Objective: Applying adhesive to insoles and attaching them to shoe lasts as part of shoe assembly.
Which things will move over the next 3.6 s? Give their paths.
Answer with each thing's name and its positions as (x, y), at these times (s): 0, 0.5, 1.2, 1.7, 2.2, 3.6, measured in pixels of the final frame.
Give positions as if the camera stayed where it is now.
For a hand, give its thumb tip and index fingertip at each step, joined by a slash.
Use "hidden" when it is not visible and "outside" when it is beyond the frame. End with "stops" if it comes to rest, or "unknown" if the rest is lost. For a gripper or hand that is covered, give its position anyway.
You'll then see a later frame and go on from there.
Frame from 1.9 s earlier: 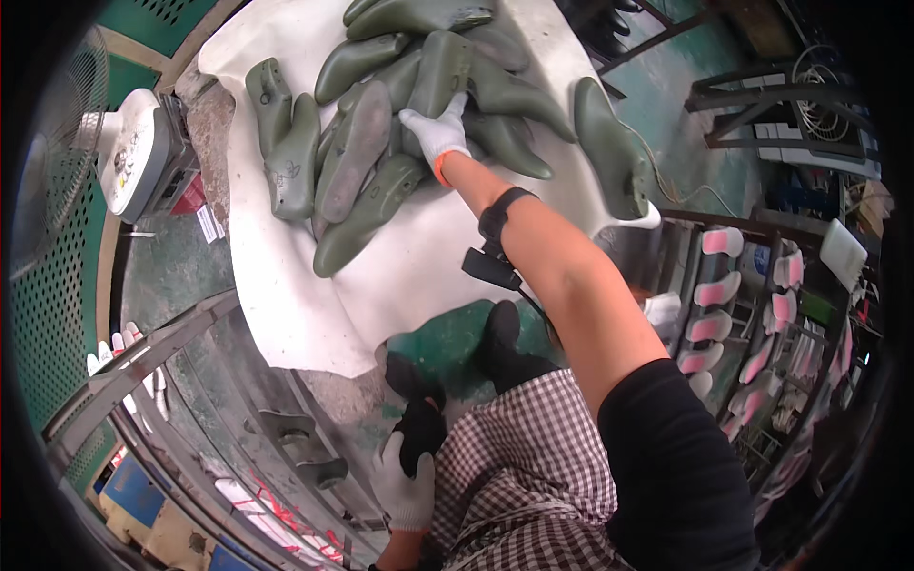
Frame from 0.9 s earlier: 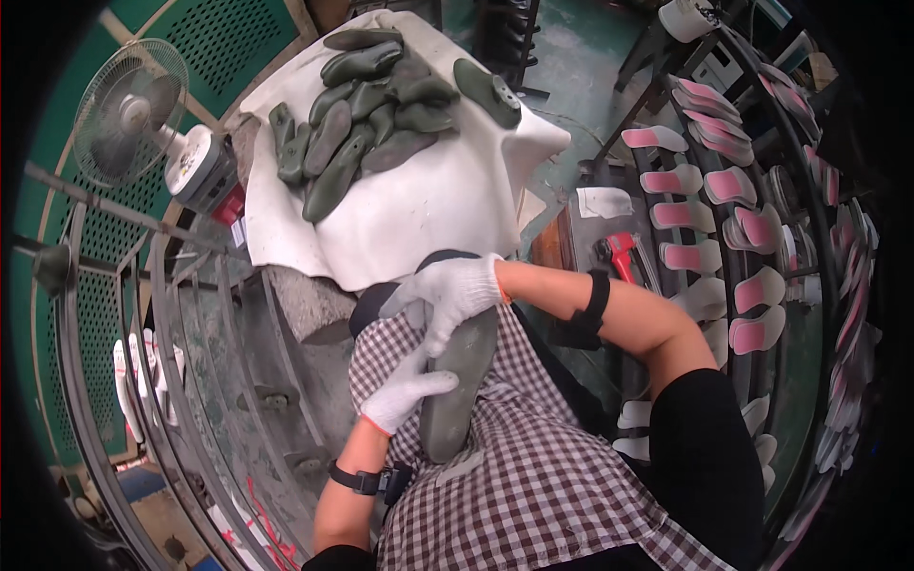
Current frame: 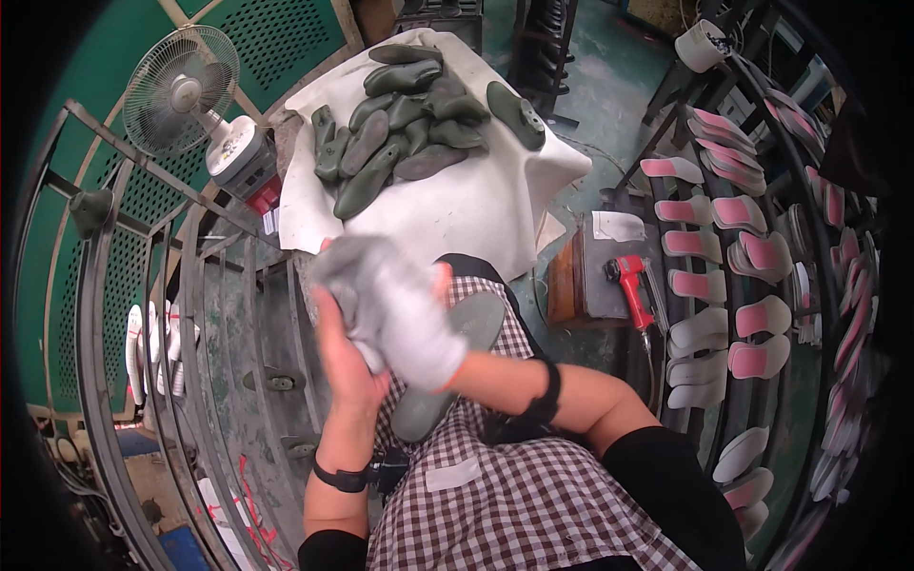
dark green shoe last: (448, 365) (448, 365) (455, 366) (383, 365) (400, 368) (401, 336)
pair of white work gloves: (383, 303) (249, 331) (313, 275) stops
left hand: (305, 297)/(334, 250) (205, 319)/(208, 317) (346, 307)/(337, 288) (371, 356)/(372, 312) (384, 348)/(386, 315) (386, 304)/(365, 277)
right hand: (394, 258)/(374, 236) (384, 390)/(358, 365) (484, 304)/(485, 281) (381, 318)/(363, 259) (405, 216)/(410, 204) (638, 366)/(649, 354)

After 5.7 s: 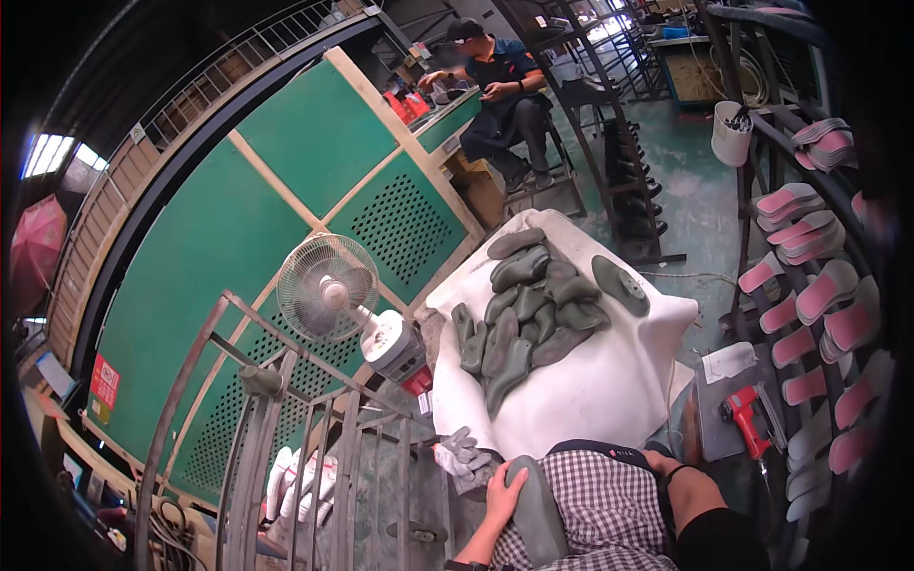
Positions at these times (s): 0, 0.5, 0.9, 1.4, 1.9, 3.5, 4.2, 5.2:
dark green shoe last: (536, 511) (535, 511) (537, 516) (524, 524) (500, 544) (454, 454) (463, 363) (463, 363)
light green shoe last: hidden hidden hidden hidden (553, 470) (531, 401) (475, 354) (482, 336)
left hand: (525, 472)/(513, 463) (525, 471)/(517, 465) (527, 475)/(522, 467) (500, 489)/(502, 473) (451, 534)/(453, 520) (421, 413)/(405, 403) (494, 422)/(484, 398) (569, 506)/(566, 480)
right hand: (636, 457)/(631, 462) (642, 455)/(638, 461) (647, 452)/(639, 464) (651, 453)/(651, 462) (646, 465)/(651, 466) (544, 389)/(541, 376) (496, 394)/(483, 375) unknown

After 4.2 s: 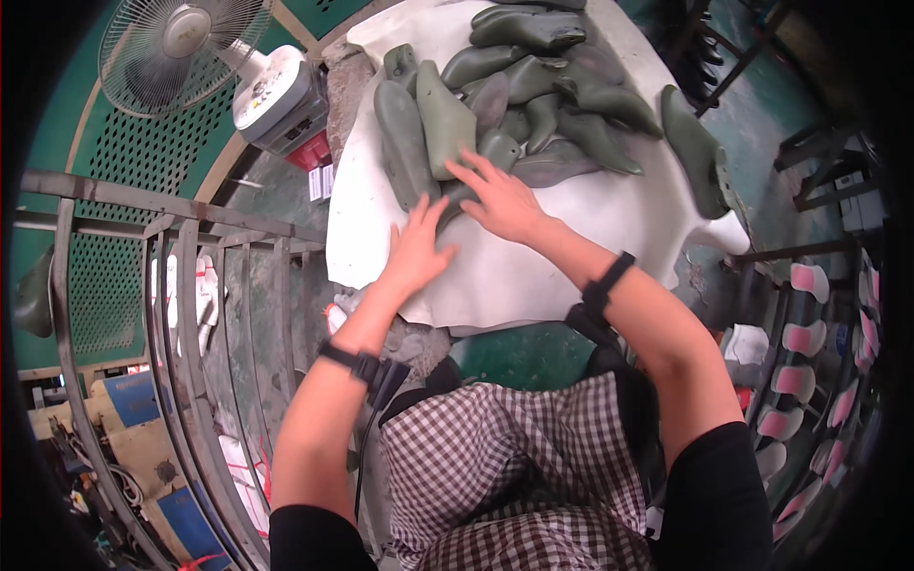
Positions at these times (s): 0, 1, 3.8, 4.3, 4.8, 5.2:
light green shoe last: (446, 121) (464, 99) stops
wheeled metal insole rack: (807, 371) hidden (758, 508) (765, 526) (725, 533) outside
left hand: (454, 250)/(442, 201) (566, 450)/(574, 418) unknown

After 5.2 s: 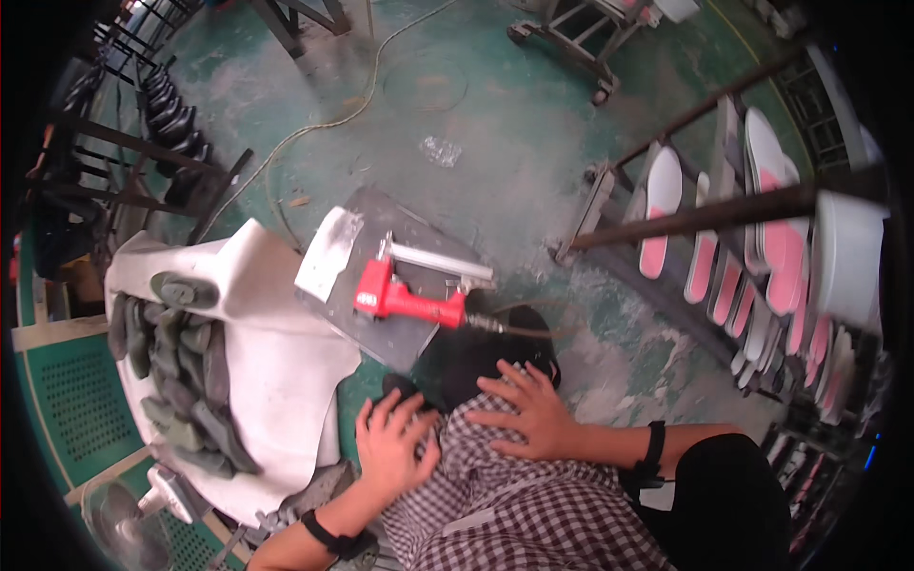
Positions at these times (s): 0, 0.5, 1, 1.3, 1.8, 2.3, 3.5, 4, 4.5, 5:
wheeled metal insole rack: (607, 29) (607, 29) outside outside outside hidden outside outside outside outside
left hand: (433, 442)/(435, 418) (421, 433)/(412, 406) (307, 526)/(290, 512) outside/(338, 563) (235, 441)/(213, 406) unknown
right hand: (495, 445)/(472, 418) (434, 282)/(440, 264) unknown

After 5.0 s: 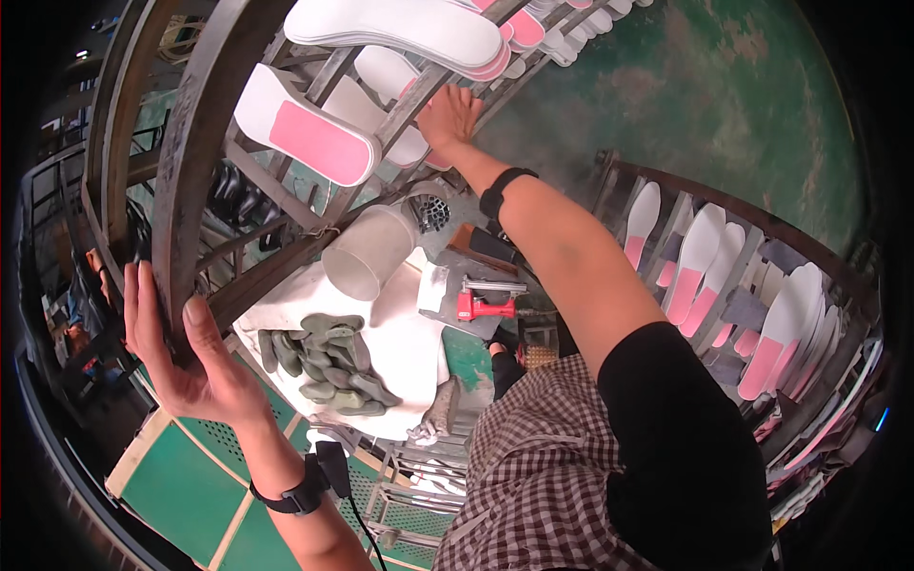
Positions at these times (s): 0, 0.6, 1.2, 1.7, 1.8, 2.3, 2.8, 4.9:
wheeled metal insole rack: (328, 114) (344, 92) (496, 84) stops
stack of white and pink insoles: (374, 121) (379, 100) (459, 246) (395, 425) (391, 438) (395, 399) (425, 306) (439, 315)
white insole with pink heel: hidden hidden (505, 218) (448, 388) (438, 404) (450, 324) (474, 240) (462, 263)
white insole: hidden hidden hidden hidden hidden (416, 378) (444, 293) (439, 321)
left hand: (183, 296)/(138, 267) (181, 298)/(136, 268) (334, 397)/(262, 395) (439, 402)/(429, 389) (429, 420)/(419, 411) (418, 373)/(417, 358) (446, 292)/(432, 283) (463, 432)/(454, 431)
right hand: (420, 108)/(440, 79) (368, 125)/(389, 108) (523, 241)/(513, 221) (465, 406)/(468, 389) (454, 418)/(456, 406) (467, 326)/(469, 304) (500, 234)/(489, 218) (457, 353)/(449, 336)

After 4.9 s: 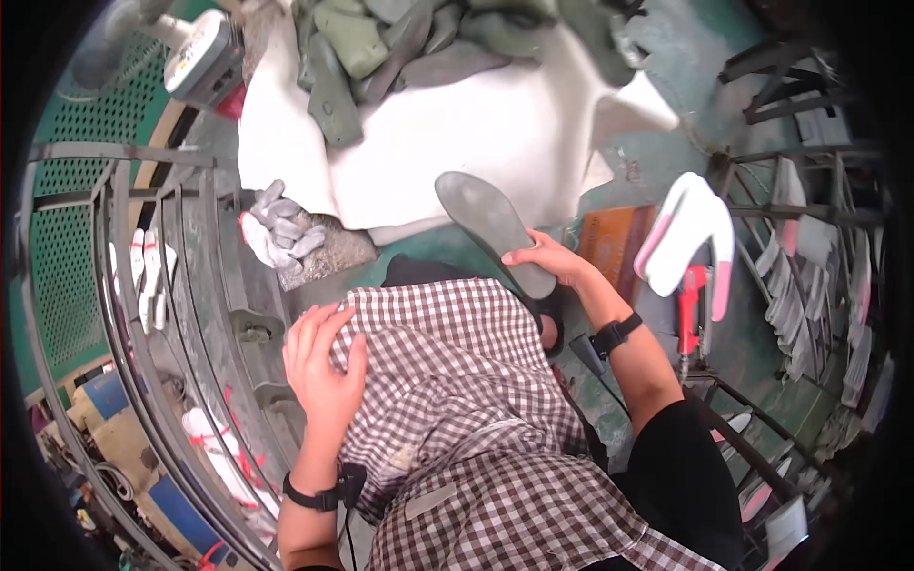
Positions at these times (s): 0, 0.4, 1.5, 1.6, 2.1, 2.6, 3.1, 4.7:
light green shoe last: (351, 40) (351, 40) (349, 30) (349, 29) (357, 49) (388, 362) (427, 379) (419, 423)
dark green shoe last: (494, 233) (575, 229) outside stops
white insole: (680, 236) (680, 236) (680, 236) (680, 236) (680, 236) (680, 236) (680, 220) (430, 386)
left hand: (362, 342)/(352, 317) (382, 330)/(371, 308) (387, 323)/(377, 296) (387, 323)/(377, 296) (394, 314)/(381, 286) (339, 323)/(374, 272) (397, 355)/(415, 302) (408, 351)/(385, 303)
right hand: (513, 259)/(511, 234) (625, 287)/(534, 257) (368, 90)/(356, 31) (370, 90)/(357, 31) (388, 36)/(395, 36) (483, 398)/(475, 320) (661, 215)/(692, 202) (477, 452)/(452, 415)

